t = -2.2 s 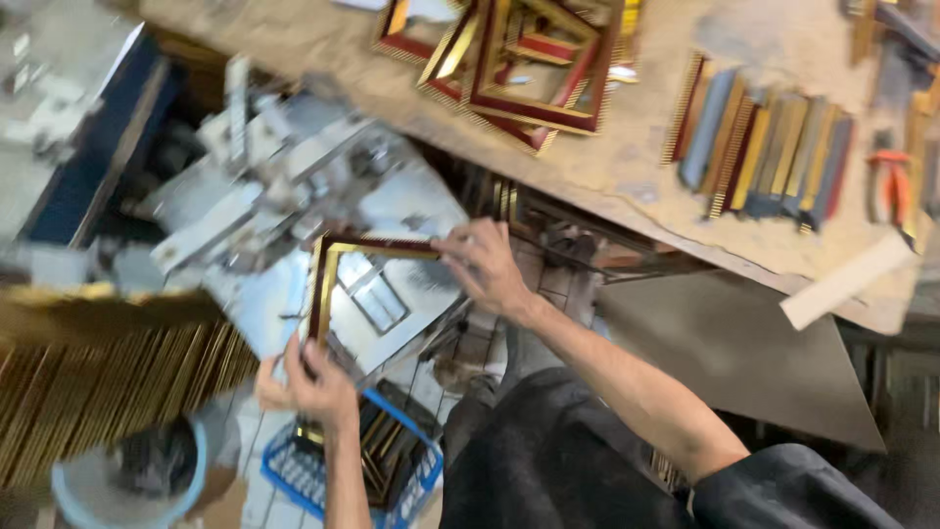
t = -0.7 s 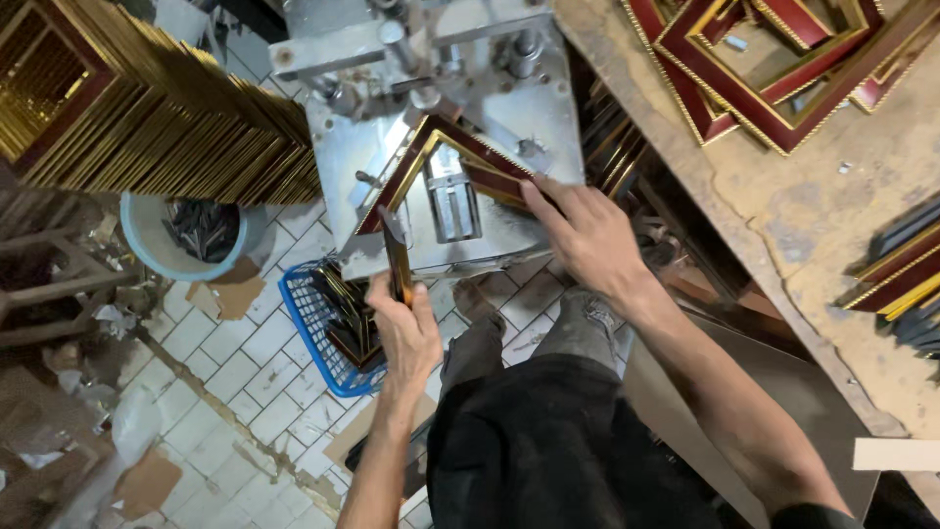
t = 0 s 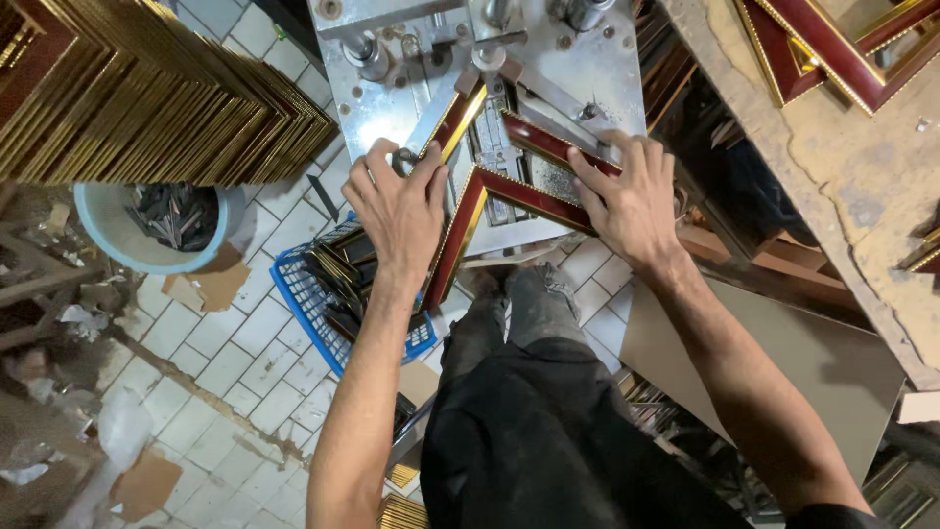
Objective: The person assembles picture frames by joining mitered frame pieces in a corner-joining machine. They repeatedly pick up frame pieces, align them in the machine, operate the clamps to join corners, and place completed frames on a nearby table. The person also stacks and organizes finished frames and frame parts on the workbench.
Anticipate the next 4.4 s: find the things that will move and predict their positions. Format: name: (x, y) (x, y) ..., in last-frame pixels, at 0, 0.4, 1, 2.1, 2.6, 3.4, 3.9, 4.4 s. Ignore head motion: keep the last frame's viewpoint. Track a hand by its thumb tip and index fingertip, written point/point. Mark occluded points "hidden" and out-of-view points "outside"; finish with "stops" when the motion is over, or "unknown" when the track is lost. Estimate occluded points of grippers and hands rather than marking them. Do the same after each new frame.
red and gold picture frame, first assembly: (482, 179) (482, 179) (482, 179) (506, 186) (504, 245) (509, 183) (505, 184) (655, 135)
red and gold mitered strip: (555, 144) (534, 119) (529, 113) hidden hidden hidden hidden hidden
left hand: (444, 180)/(435, 158) (457, 167)/(444, 143) (465, 157)/(455, 138) (462, 161)/(450, 146) (478, 315)/(478, 313) (458, 156)/(442, 135) (455, 160)/(437, 139) (524, 277)/(510, 250)
right hand: (581, 181)/(575, 151) (543, 147)/(542, 121) (542, 139)/(548, 119) (537, 144)/(541, 123) (495, 190)/(479, 162) (543, 147)/(547, 125) (545, 146)/(565, 106) (698, 208)/(710, 195)

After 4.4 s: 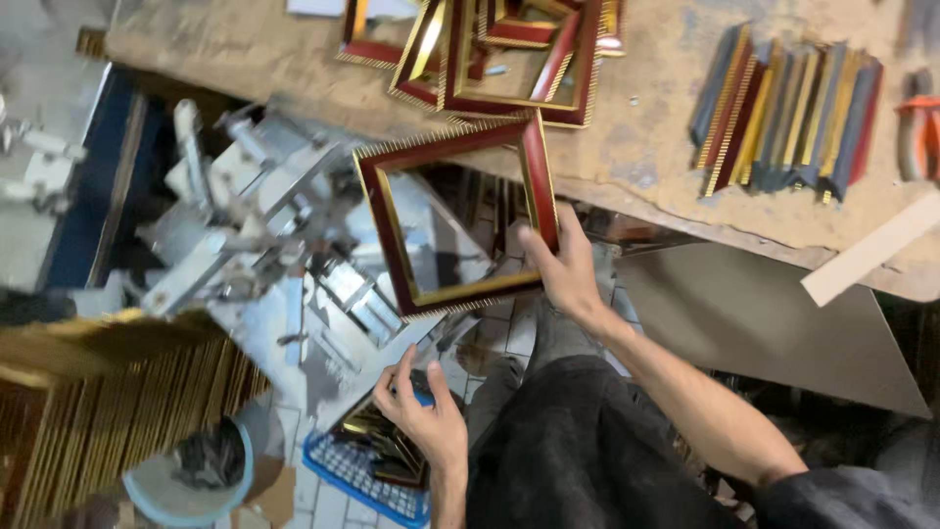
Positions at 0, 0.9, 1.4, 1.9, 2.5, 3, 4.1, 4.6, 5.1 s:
red and gold picture frame, first assembly: (458, 210) outside outside outside outside outside outside hidden hidden
red and gold mitered strip: hidden (698, 109) (374, 283) (311, 290) (313, 288) (323, 298) (310, 317) stops
red and gold mitered strip: hidden (731, 98) (516, 246) (369, 246) (368, 249) (362, 256) (377, 258) stops
red and gold mitered strip: hidden hidden hidden hidden hidden hidden (675, 136) (484, 260) (402, 397)
left hand: (435, 363)/(413, 349) (677, 159)/(660, 147) (401, 321)/(374, 310) (340, 316)/(320, 303) (342, 312)/(322, 302) (339, 318)/(324, 310) (659, 169)/(644, 152) (495, 290)/(469, 271) (419, 426)/(393, 413)
right hand: (528, 237)/(536, 220) (729, 148)/(730, 103) (554, 246)/(544, 232) (418, 262)/(399, 245) (392, 259)/(386, 243) (384, 265)/(389, 256) (766, 170)/(716, 157) (777, 140)/(739, 128) (585, 222)/(577, 189)

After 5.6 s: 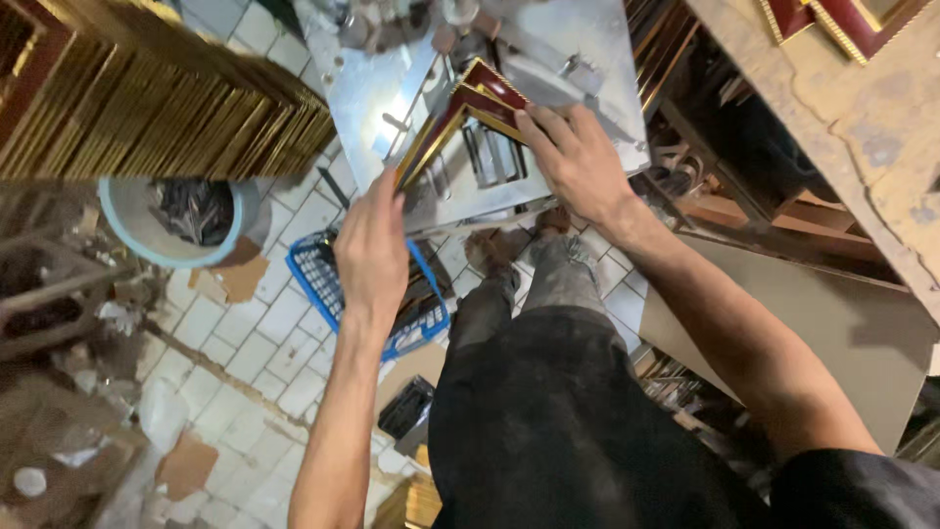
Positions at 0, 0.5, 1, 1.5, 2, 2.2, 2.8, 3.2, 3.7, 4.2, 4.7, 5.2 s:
red and gold picture frame, second assembly: (464, 97) (484, 136) (484, 136) (484, 136) (501, 156) (498, 150) (494, 167) (504, 211) (499, 157) (503, 157) (493, 183) outside
red and gold mitered strip: (419, 147) (443, 91) (445, 91) (452, 83) hidden hidden hidden hidden hidden hidden hidden hidden
red and gold mitered strip: (502, 88) (544, 113) (521, 69) (515, 68) hidden hidden hidden hidden hidden hidden hidden hidden
left hand: (399, 202)/(387, 173) (442, 127)/(430, 101) (448, 129)/(435, 104) (494, 157)/(485, 120) (437, 164)/(418, 150) (447, 124)/(432, 105) (442, 191)/(381, 185) (432, 253)/(426, 238) (450, 151)/(437, 128) (454, 127)/(440, 117) (484, 255)/(477, 255) (667, 147)/(628, 103)
right hand: (542, 152)/(525, 111) (571, 155)/(577, 121) (533, 100)/(536, 83) (528, 105)/(542, 90) (561, 116)/(559, 90) (533, 102)/(534, 77) (549, 135)/(517, 100) (535, 175)/(546, 140) (557, 128)/(558, 104) (537, 115)/(538, 94) (547, 201)/(563, 141) (756, 65)/(792, 10)

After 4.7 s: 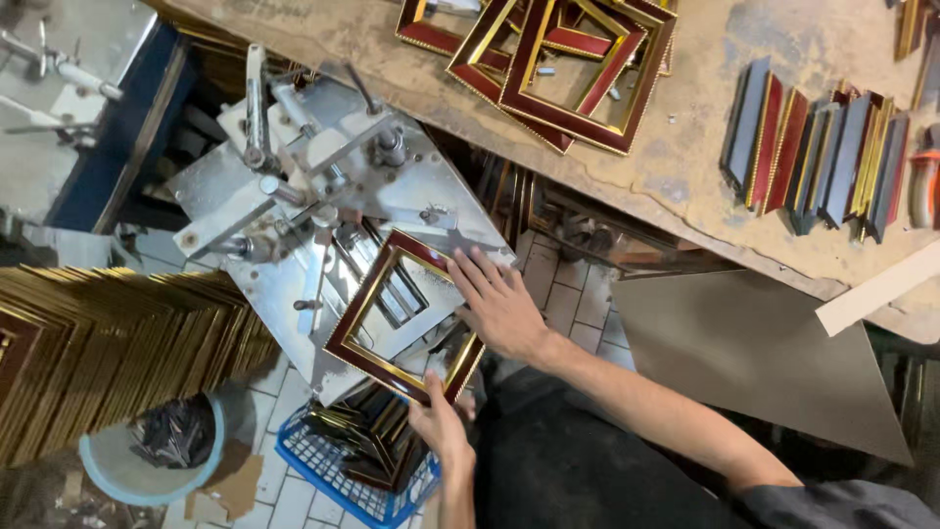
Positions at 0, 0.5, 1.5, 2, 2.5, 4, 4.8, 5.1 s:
red and gold picture frame, second assembly: (411, 316) (565, 63) outside outside (620, 27) hidden hidden hidden
bunch of red and gold frames with black backs: (570, 66) (570, 66) (570, 66) (591, 8) (582, 35) (645, 114) (597, 156) (588, 167)
left hand: (430, 377)/(427, 379) (517, 246)/(475, 227) (537, 270)/(522, 263) (523, 288)/(514, 283) (531, 274)/(524, 269) (556, 154)/(568, 150) (573, 187)/(529, 147) (546, 217)/(538, 197)
right hand: (456, 315)/(447, 267) (551, 171)/(554, 133) (609, 53)/(610, 24) (575, 58)/outside (592, 112)/(574, 88) (801, 85)/(708, 65) (665, 194)/(659, 131) (670, 193)/(654, 171)

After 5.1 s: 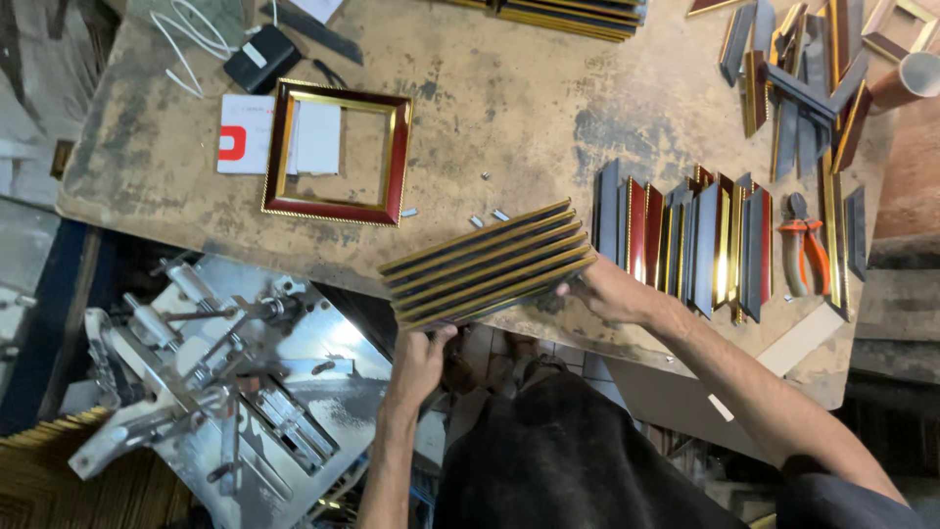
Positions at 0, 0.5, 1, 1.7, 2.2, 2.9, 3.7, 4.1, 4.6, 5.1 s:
bunch of red and gold frames with black backs: (488, 266) (510, 260) outside outside outside outside outside outside outside outside
left hand: (452, 325)/(443, 304) (449, 309)/(441, 270) outside outside outside outside outside outside outside outside
right hand: (562, 288)/(544, 268) (582, 307)/(566, 295) outside outside outside outside outside outside outside outside

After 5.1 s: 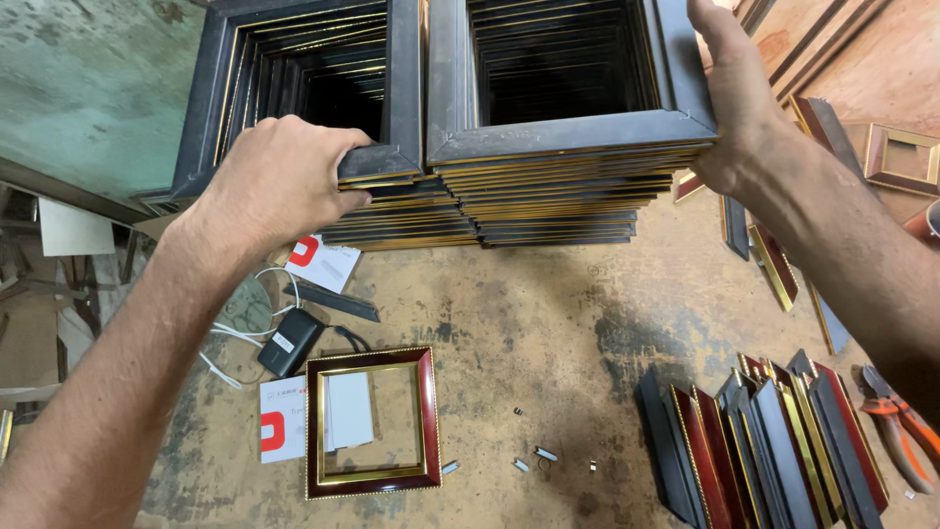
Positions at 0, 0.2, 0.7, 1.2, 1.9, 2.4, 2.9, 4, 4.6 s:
red and gold picture frame with black back: (373, 422) (373, 422) (373, 422) (373, 422) (373, 422) (373, 422) (373, 422) (601, 106) (591, 24)
bunch of red and gold frames with black backs: (567, 56) (560, 59) (565, 73) (569, 76) (569, 78) (573, 96) hidden (543, 61) hidden
stack of black-backed frames: (305, 81) (307, 81) (311, 97) (314, 102) (311, 102) (313, 113) hidden (284, 79) (284, 79)
left hand: (369, 203)/(366, 164) (372, 202)/(370, 159) (110, 61)/(106, 28) (235, 106)/(241, 69) (235, 109)/(241, 90) (227, 103)/(232, 96) (323, 421)/(327, 413) (367, 296)/(305, 197) (163, 111)/(154, 81)
right hand: (701, 13)/(646, 51) (691, 6)/(631, 41) outside/(644, 32) (723, 10)/(658, 52) (692, 41)/(653, 72) (701, 51)/(667, 76) (812, 251)/(777, 251) (824, 154)/(811, 72) outside

